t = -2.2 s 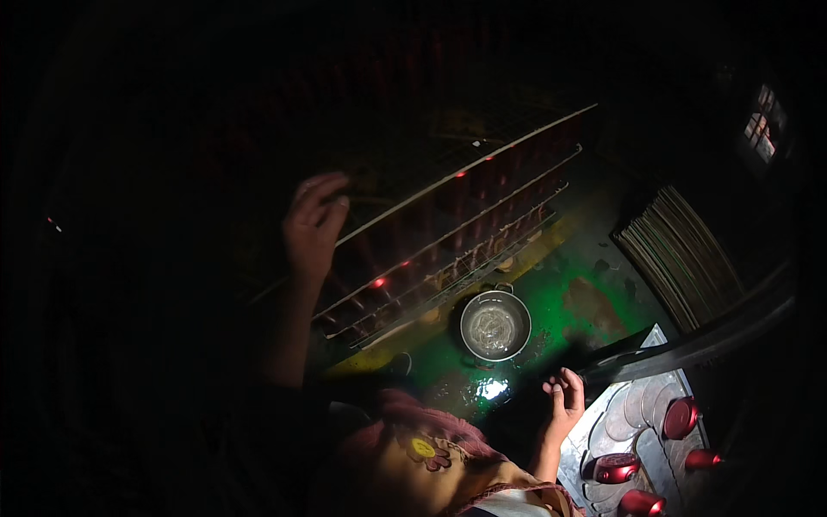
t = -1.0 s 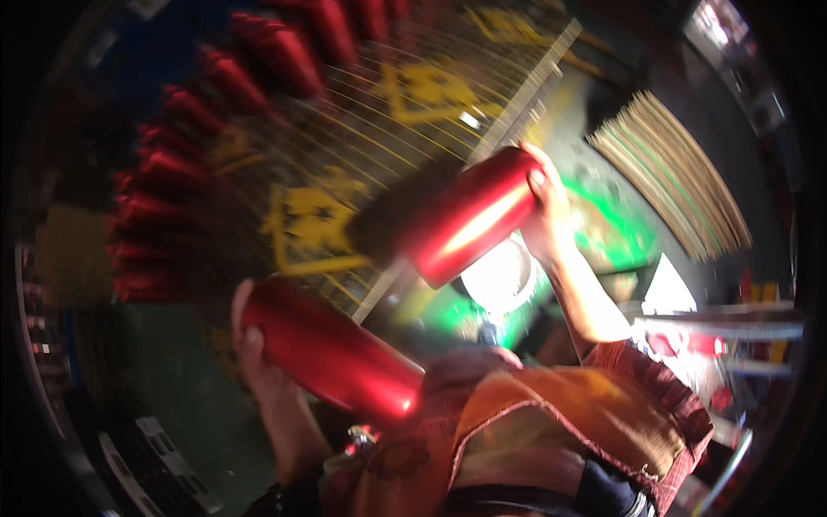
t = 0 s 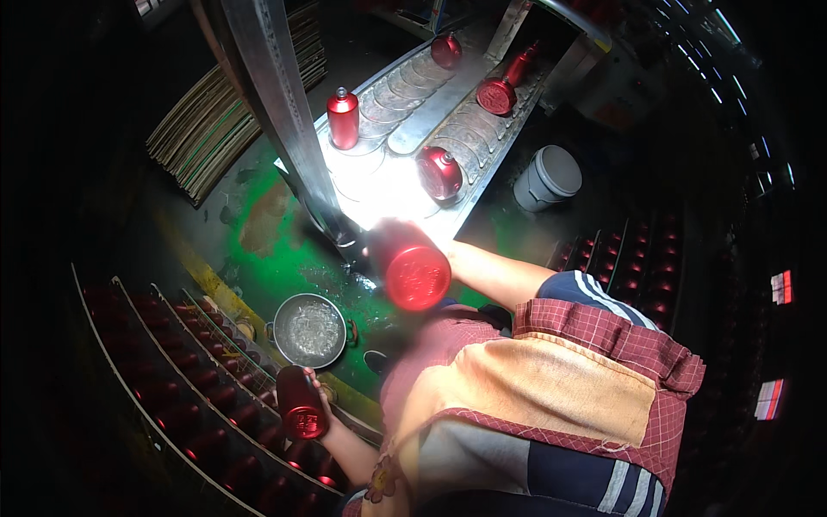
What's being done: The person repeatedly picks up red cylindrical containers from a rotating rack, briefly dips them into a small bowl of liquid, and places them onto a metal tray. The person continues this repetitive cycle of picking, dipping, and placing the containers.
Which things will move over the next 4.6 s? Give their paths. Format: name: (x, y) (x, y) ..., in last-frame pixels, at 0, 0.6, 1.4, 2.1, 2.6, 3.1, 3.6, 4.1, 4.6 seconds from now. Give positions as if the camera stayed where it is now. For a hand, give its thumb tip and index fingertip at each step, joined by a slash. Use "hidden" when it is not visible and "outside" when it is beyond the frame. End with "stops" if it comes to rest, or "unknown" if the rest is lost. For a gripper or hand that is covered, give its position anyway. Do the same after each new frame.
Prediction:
red cylindrical bottle: (300, 403) (440, 146) hidden hidden (511, 77) (511, 77) (511, 77) (511, 77) hidden
red cylindrical bottle: (408, 265) (523, 71) hidden hidden hidden (547, 22) hidden hidden hidden
red cylindrical bottle: hidden hidden hidden outside (339, 377) (306, 363) (526, 126) (541, 66) (583, 81)
red cylindrical bottle: hidden hidden hidden outside (266, 284) (311, 270) (572, 61) (562, 40) (601, 67)
left hand: (279, 394)/(288, 372) (456, 150)/(451, 135) unknown
right hand: (396, 212)/(378, 223) (478, 89)/(477, 77) (256, 476)/(222, 506) outside/(147, 512) (270, 265)/(267, 291) (277, 272)/(277, 301) (535, 84)/(526, 76) (511, 68)/(510, 52) (448, 281)/(438, 288)

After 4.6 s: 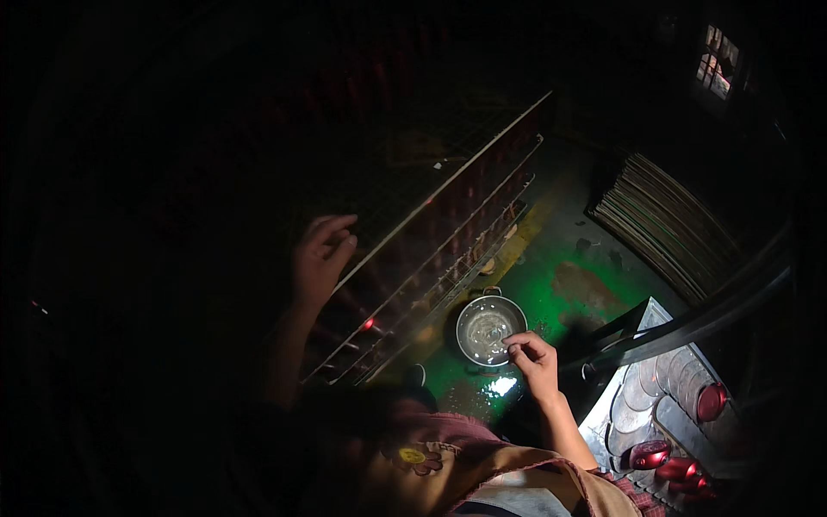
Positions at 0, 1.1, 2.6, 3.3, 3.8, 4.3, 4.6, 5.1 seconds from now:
red cylindrical bottle: hidden (303, 139) (647, 472) (670, 490) stops
red cylindrical bottle: hidden (416, 128) (674, 492) (680, 504) hidden hidden hidden hidden
red cylindrical bottle: hidden hidden hidden hidden (181, 205) (182, 221) (246, 252) (467, 295)
red cylindrical bottle: hidden hidden hidden hidden hidden (237, 166) (385, 191) (560, 291)
left hand: (350, 241)/(351, 218) (303, 145)/(300, 125) (643, 449)/(658, 434) (586, 405)/(598, 398) (177, 201)/(165, 189) (185, 212)/(176, 202) (213, 242)/(211, 216) (481, 287)/(486, 289)
right hand: (508, 350)/(504, 340) (457, 131)/(467, 111) (668, 485)/(681, 482) (602, 447)/(606, 442) (271, 176)/(254, 148) (237, 173)/(229, 156) (422, 154)/(422, 139) (568, 305)/(552, 303)

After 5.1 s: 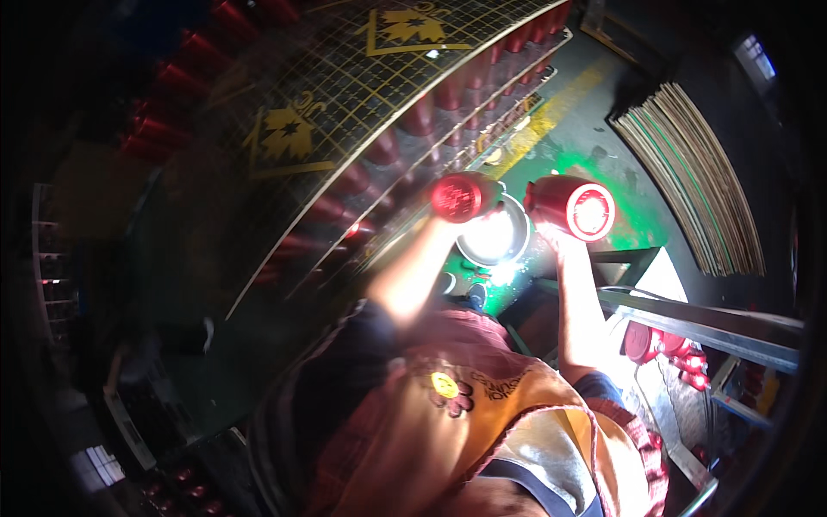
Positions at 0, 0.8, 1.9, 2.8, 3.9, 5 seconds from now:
red cylindrical bottle: (465, 198) (518, 289) (659, 411) hidden hidden hidden
red cylindrical bottle: (569, 207) (611, 448) (682, 430) hidden hidden hidden
red cylindrical bottle: hidden hidden hidden outside (439, 106) (604, 329)
red cylindrical bottle: hidden hidden hidden outside (520, 82) (629, 384)
left hand: (481, 189)/(487, 191) (541, 244)/(551, 263) (536, 209)/(545, 211) outside (449, 108)/(468, 118) (595, 346)/(610, 343)
right hand: (575, 217)/(558, 211) (624, 434)/(624, 419) (554, 315)/(561, 308) outside (532, 93)/(519, 88) (625, 372)/(638, 374)

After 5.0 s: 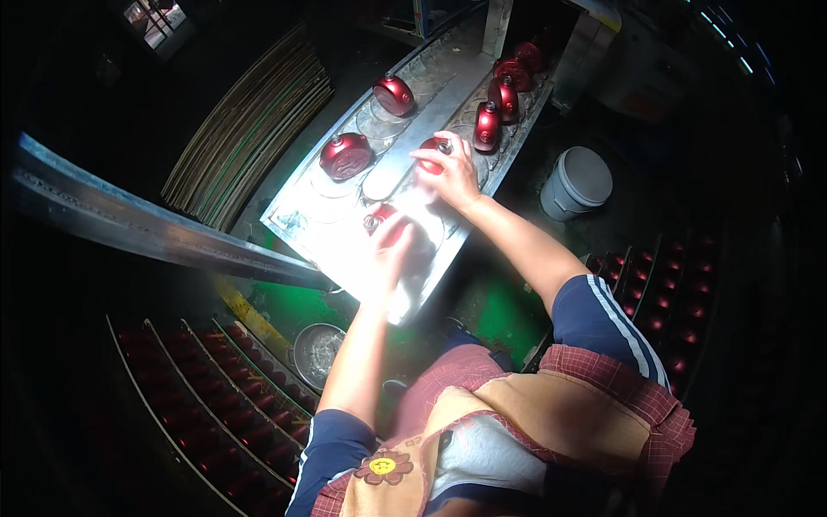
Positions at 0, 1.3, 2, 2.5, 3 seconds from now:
red cylindrical bottle: (388, 230) hidden hidden (483, 106) (483, 106)
red cylindrical bottle: hidden outside outside (271, 426) (273, 419)
red cylindrical bottle: hidden outside (198, 474) (232, 368) (271, 375)
left hand: (408, 235)/(397, 219) outside outside (267, 424)/(263, 411) (268, 409)/(271, 394)
right hand: (424, 172)/(418, 156) outside (167, 453)/(162, 443) (229, 363)/(228, 378) (257, 344)/(247, 362)

